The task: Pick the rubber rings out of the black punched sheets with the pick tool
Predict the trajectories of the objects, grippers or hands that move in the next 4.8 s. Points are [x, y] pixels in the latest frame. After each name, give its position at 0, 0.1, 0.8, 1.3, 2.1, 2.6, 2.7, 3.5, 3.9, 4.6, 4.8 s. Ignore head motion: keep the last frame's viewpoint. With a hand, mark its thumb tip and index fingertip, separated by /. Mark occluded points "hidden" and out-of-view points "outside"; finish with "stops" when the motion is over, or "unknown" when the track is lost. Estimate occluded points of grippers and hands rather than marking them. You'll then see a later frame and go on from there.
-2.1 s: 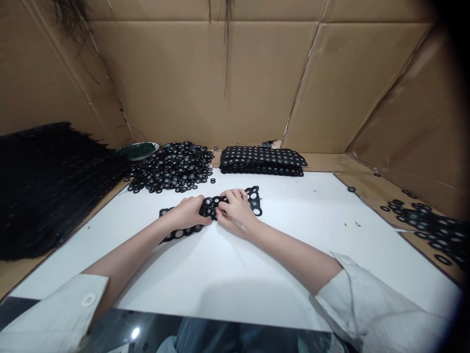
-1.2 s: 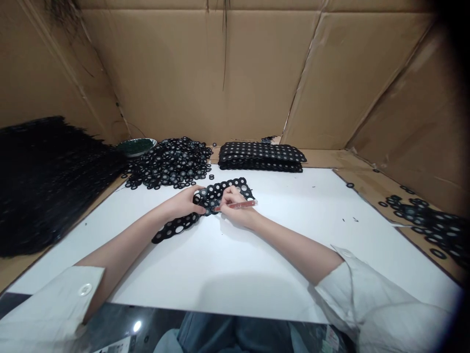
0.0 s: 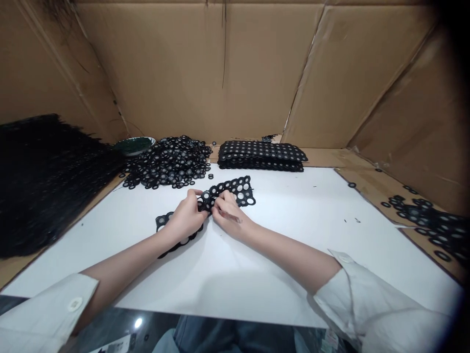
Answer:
black punched rubber sheet: [206, 204] [205, 204] [203, 203] [200, 202] [200, 220] [198, 222] [198, 222] [197, 216] stops
reddish pick tool: [229, 215] [229, 213] [231, 212] [232, 217] [240, 201] [239, 203] [236, 205] [242, 204] [239, 208] [241, 204] [238, 209]
left hand: [207, 210]/[202, 193] [209, 211]/[205, 196] [208, 210]/[211, 203] [202, 211]/[204, 187] [202, 201]/[214, 195] [203, 202]/[214, 197] [203, 203]/[211, 202] [208, 194]/[206, 197] [208, 209]/[198, 209] [208, 206]/[203, 206] [210, 209]/[203, 204]
right hand: [214, 208]/[217, 214] [214, 208]/[217, 214] [214, 208]/[219, 218] [210, 212]/[215, 220] [221, 197]/[219, 205] [220, 198]/[222, 208] [219, 199]/[222, 209] [223, 198]/[224, 207] [218, 203]/[221, 211] [220, 204]/[224, 216] [218, 208]/[224, 216]

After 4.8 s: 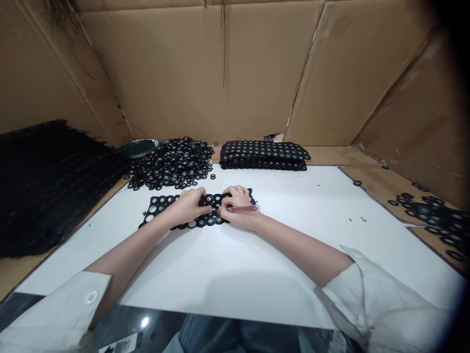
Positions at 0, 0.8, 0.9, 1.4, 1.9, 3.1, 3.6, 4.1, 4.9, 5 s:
reddish pick tool: [240, 209] [241, 209] [240, 210] [243, 206] [244, 207] [242, 198] [244, 202] [245, 200] [244, 203] [243, 199]
left hand: [212, 209]/[205, 204] [210, 216]/[201, 214] [211, 216]/[202, 214] [209, 215]/[202, 214] [207, 216]/[204, 216] [211, 215]/[206, 215] [211, 216]/[207, 217] [214, 214]/[211, 214] stops
right hand: [220, 208]/[226, 215] [220, 208]/[225, 216] [220, 209]/[224, 216] [221, 208]/[224, 218] [221, 205]/[226, 207] [226, 189]/[222, 197] [229, 191]/[222, 199] [230, 190]/[223, 197] [219, 197]/[219, 200] [220, 193]/[219, 203]

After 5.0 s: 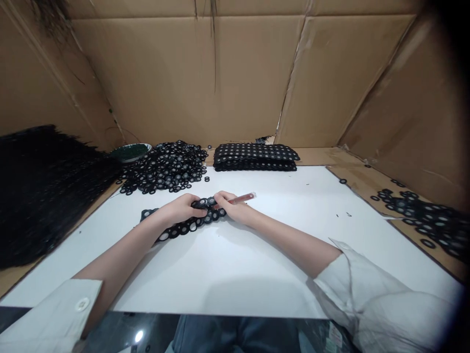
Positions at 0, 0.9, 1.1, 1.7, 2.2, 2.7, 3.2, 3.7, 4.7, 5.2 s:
reddish pick tool: [237, 200] [237, 199] [238, 196] [238, 194] [240, 200] [240, 198] [234, 212] [237, 202] [243, 196] [245, 192]
left hand: [208, 213]/[207, 213] [211, 211]/[207, 211] [212, 215]/[209, 213] [213, 218]/[210, 205] [213, 218]/[212, 206] [212, 220]/[212, 207] [211, 217]/[208, 200] [210, 223]/[209, 215] [212, 200]/[211, 206] [212, 200]/[211, 204]
right hand: [215, 195]/[215, 205] [215, 197]/[216, 205] [215, 201]/[215, 207] [218, 194]/[217, 199] [224, 190]/[219, 200] [219, 212]/[212, 204] [221, 215]/[212, 200] [217, 217]/[217, 210] [223, 195]/[230, 202] [223, 195]/[225, 206]

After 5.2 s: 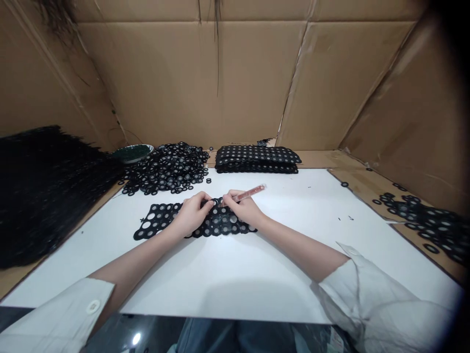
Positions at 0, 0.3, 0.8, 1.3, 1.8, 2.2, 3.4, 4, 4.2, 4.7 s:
black punched rubber sheet: [201, 224] [196, 224] [196, 230] [194, 224] [194, 228] [197, 233] [192, 231] [192, 223] [187, 217] [189, 213]
reddish pick tool: [246, 193] [244, 194] [231, 201] [245, 196] [241, 207] [238, 213] [240, 210] [234, 214] [233, 216] [245, 199]
left hand: [213, 201]/[211, 205] [216, 211]/[207, 214] [216, 214]/[207, 217] [212, 206]/[206, 208] [211, 215]/[207, 203] [212, 215]/[207, 207] [212, 217]/[210, 207] [211, 215]/[212, 207] [201, 212]/[202, 200] [212, 195]/[212, 195]
right hand: [224, 196]/[226, 207] [224, 197]/[227, 209] [218, 200]/[222, 207] [223, 196]/[228, 207] [216, 211]/[227, 215] [216, 210]/[225, 217] [216, 211]/[227, 217] [214, 210]/[223, 217] [214, 212]/[224, 218] [222, 197]/[226, 199]

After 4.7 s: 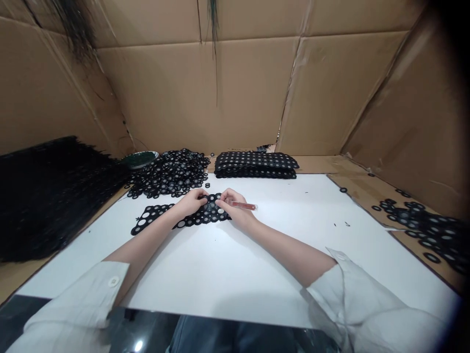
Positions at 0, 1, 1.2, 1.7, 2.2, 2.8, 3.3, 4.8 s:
black punched rubber sheet: [187, 217] [181, 213] [181, 214] [181, 213] [181, 213] [182, 212] [182, 205] [182, 205]
reddish pick tool: [240, 204] [233, 208] [231, 208] [239, 211] [238, 216] [238, 210] [236, 214] [240, 212]
left hand: [210, 200]/[210, 200] [213, 199]/[213, 203] [214, 200]/[215, 204] [213, 200]/[212, 200] [214, 209]/[206, 210] [211, 208]/[210, 208] [213, 209]/[213, 201] [213, 215]/[214, 194]
right hand: [218, 202]/[222, 204] [224, 204]/[226, 202] [222, 204]/[225, 202] [225, 207]/[228, 214] [225, 212]/[230, 217] [224, 208]/[228, 215] [223, 212]/[229, 217] [223, 213]/[231, 218]

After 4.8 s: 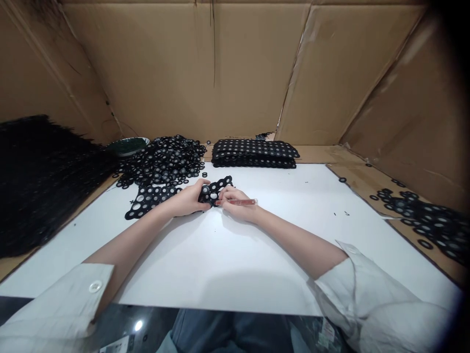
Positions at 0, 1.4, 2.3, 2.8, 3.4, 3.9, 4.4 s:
black punched rubber sheet: [177, 195] [174, 199] [180, 209] [182, 212] [183, 213] [177, 206] [175, 206]
reddish pick tool: [239, 202] [238, 203] [237, 203] [245, 193] [246, 193] [240, 200] [245, 192]
left hand: [211, 206]/[211, 184] [207, 206]/[208, 188] [205, 195]/[207, 192] [209, 194]/[213, 193] [208, 192]/[214, 192] [212, 190]/[213, 193] [210, 189]/[209, 191]
right hand: [221, 203]/[229, 208] [220, 204]/[228, 209] [220, 202]/[225, 209] [228, 190]/[232, 198] [230, 192]/[235, 198] [224, 193]/[229, 200] [227, 192]/[233, 197]

